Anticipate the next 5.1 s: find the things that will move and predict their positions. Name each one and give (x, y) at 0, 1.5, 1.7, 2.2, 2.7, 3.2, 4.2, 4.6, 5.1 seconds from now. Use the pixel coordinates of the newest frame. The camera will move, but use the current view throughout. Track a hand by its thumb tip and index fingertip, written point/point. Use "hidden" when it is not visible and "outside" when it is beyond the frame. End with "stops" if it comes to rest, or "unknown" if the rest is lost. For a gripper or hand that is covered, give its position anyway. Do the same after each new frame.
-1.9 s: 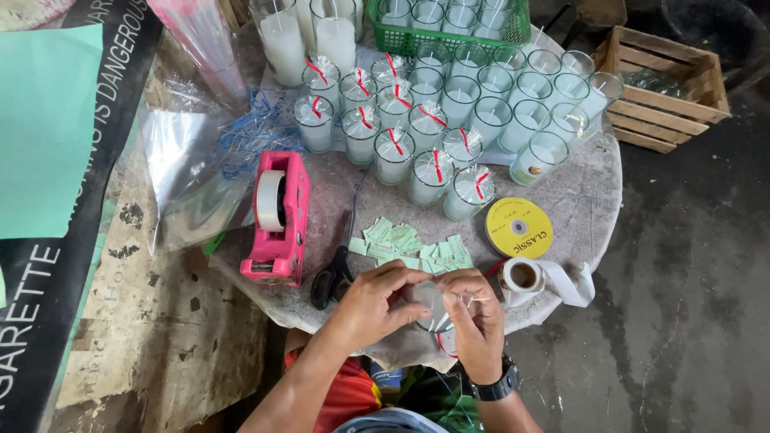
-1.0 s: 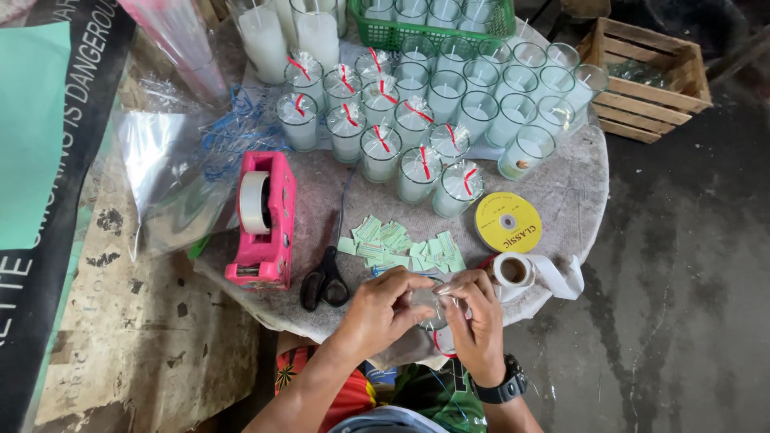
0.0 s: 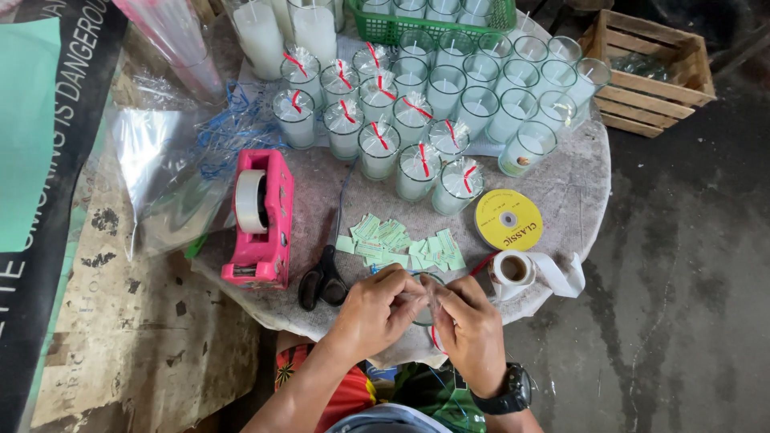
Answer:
glass candle in clear cellophane wrap: (425, 300) (411, 302) (413, 301) (415, 304) (414, 332) (390, 345) (425, 266) (408, 323) (432, 253)
left hand: (424, 298)/(411, 299) (411, 293)/(408, 290) (413, 292)/(406, 288) (409, 295)/(412, 293) (360, 240)/(372, 221) (427, 257)/(451, 243) (420, 322)/(422, 334) (391, 293)/(414, 284) (434, 303)/(434, 301)
right hand: (436, 299)/(424, 279) (417, 302)/(416, 287) (417, 303)/(414, 289) (416, 305)/(411, 278) (431, 325)/(408, 329) (391, 337)/(371, 333) (470, 241)/(454, 244) (489, 307)/(477, 303) (486, 252)/(474, 250)

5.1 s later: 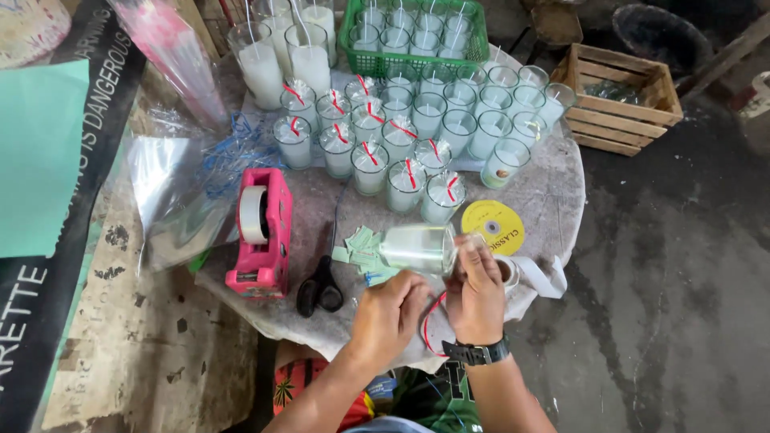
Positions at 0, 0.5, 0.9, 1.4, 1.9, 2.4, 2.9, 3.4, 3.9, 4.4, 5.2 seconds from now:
glass candle in clear cellophane wrap: (421, 248) (400, 270) (406, 295) (406, 288) (403, 286) (403, 288) (408, 285) (409, 286) (409, 283) (405, 295) (408, 296)
thin clear tying string: hidden hidden hidden hidden (412, 313) (371, 289) (396, 290) (403, 276) (408, 275) (396, 277) (392, 294)
left hand: (423, 288)/(424, 288) (426, 316)/(423, 326) (372, 297)/(385, 302) (377, 308)/(387, 303) (440, 336)/(416, 326) (398, 323)/(400, 325) (373, 289)/(371, 308) (376, 273)/(385, 291) (372, 267)/(378, 284) (374, 255)/(381, 272) (367, 293)/(367, 316)
right hand: (469, 243)/(458, 243) (434, 266)/(425, 268) (416, 289)/(409, 288) (419, 282)/(408, 279) (419, 276)/(415, 284) (421, 283)/(427, 300) (423, 282)/(421, 290) (424, 281)/(428, 292) (431, 283)/(411, 267) (414, 305)/(405, 295) (418, 285)/(419, 293)

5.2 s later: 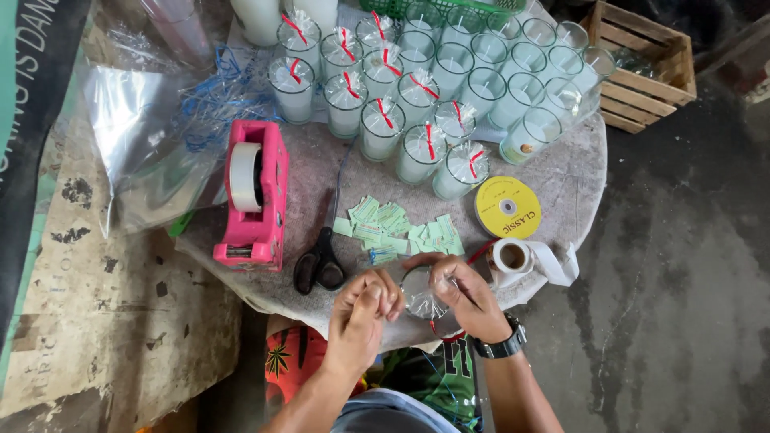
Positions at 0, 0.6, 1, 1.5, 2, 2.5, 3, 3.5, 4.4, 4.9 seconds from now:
thin clear tying string: (407, 290) (394, 302) (402, 297) (412, 290) (422, 283) (424, 282) (426, 281) (428, 292) (432, 313) (443, 317)
left hand: (379, 287)/(377, 313) (381, 304)/(391, 323) (393, 289)/(396, 249) (352, 245)/(337, 218) (420, 279)/(417, 277) (431, 298)/(427, 298) (427, 282)/(424, 280) (421, 278)/(413, 282) (407, 263)/(384, 268) (347, 247)/(340, 247)
right hand: (438, 282)/(436, 289) (426, 301)/(417, 291) (430, 283)/(425, 288) (427, 285)/(422, 288) (435, 284)/(426, 284) (433, 280)/(429, 278) (440, 281)/(434, 285) (421, 311)/(427, 290) (477, 347)/(468, 373) (536, 340)/(516, 341)

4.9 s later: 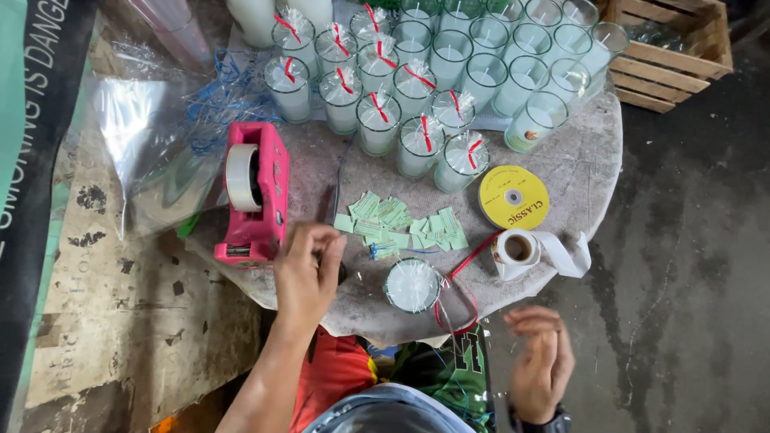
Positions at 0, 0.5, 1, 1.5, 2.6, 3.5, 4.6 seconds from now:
black-handled scissors: (331, 220) (331, 220) (331, 220) (331, 220) (331, 220) (331, 220) (325, 238)
thin clear tying string: (440, 308) (416, 279) (421, 256) (412, 266) (425, 278) (422, 282) hidden
left hand: (338, 238)/(332, 239) (405, 250)/(406, 254) (397, 252)/(394, 253) (397, 255)/(394, 254) (412, 277)/(409, 280) (395, 276)/(379, 278) (312, 260)/(317, 236)
right hand: (535, 330)/(514, 332) (436, 316)/(423, 300) (462, 276)/(440, 263) (438, 296)/(417, 287) (443, 284)/(442, 278) (463, 287)/(450, 304) (410, 302)/(410, 273)

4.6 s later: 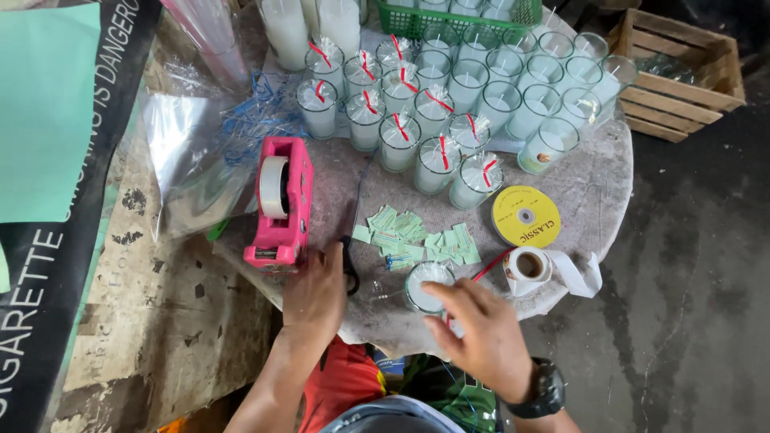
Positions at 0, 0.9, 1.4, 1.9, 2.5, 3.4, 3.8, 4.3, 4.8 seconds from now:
black-handled scissors: (344, 253) (425, 358) (430, 344) (356, 275) (354, 268) stops
red ribbon: (450, 318) (450, 318) (450, 318) (450, 318) (482, 344) (434, 251) (447, 276) (437, 292) (431, 291)
thin clear tying string: hidden (452, 290) (499, 274) hidden hidden hidden hidden hidden hidden
left hand: (329, 274)/(335, 250) (409, 404)/(435, 369) (429, 390)/(426, 370) (353, 308)/(350, 273) (483, 356)/(485, 317) (416, 261)/(407, 259) (419, 281)/(410, 280) (440, 299)/(434, 304) (433, 295)/(432, 296)
right hand: (425, 315)/(425, 288) (485, 292)/(466, 302) (497, 304)/(481, 316) (539, 321)/(542, 307) (481, 339)/(478, 340) (451, 248)/(452, 245) (460, 281)/(459, 282) (446, 310)/(449, 310) (453, 292)/(446, 283)

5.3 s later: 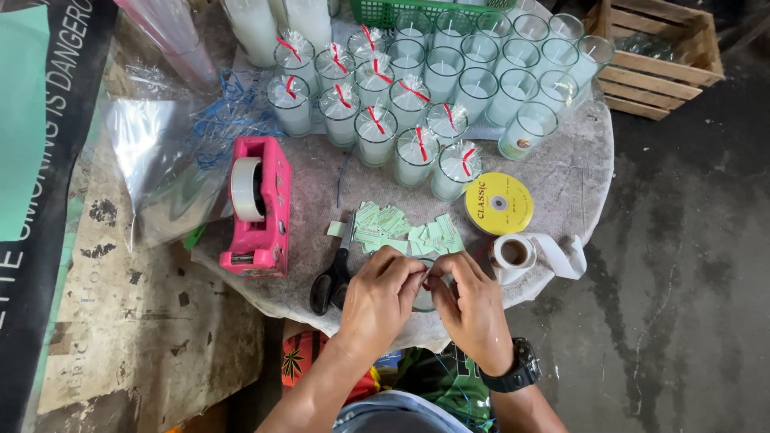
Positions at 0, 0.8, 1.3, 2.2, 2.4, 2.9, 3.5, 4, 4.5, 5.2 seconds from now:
black-handled scissors: (337, 265) (337, 265) (337, 265) (337, 265) (337, 265) (337, 265) (344, 265) (373, 331) (414, 342) (370, 294)
red ribbon: (426, 278) (422, 281) (417, 293) (411, 298) (411, 300) (415, 312) (413, 297) (430, 290) (433, 280) (435, 284)
left hand: (421, 270)/(419, 269) (417, 281)/(413, 283) (400, 315)/(394, 322) (405, 312)/(394, 316) (408, 315)/(396, 318) (414, 333)/(403, 339) (326, 290)/(333, 253) (377, 374)/(390, 339) (411, 392)/(404, 365) (334, 326)/(362, 265)
right hand: (441, 283)/(435, 281) (433, 285)/(432, 287) (435, 278)/(436, 279) (418, 283)/(416, 282) (416, 281)/(415, 282) (416, 270)/(416, 275) (416, 309)/(445, 248) (433, 298)/(445, 286) (455, 287)/(450, 292) (435, 258)/(440, 256)

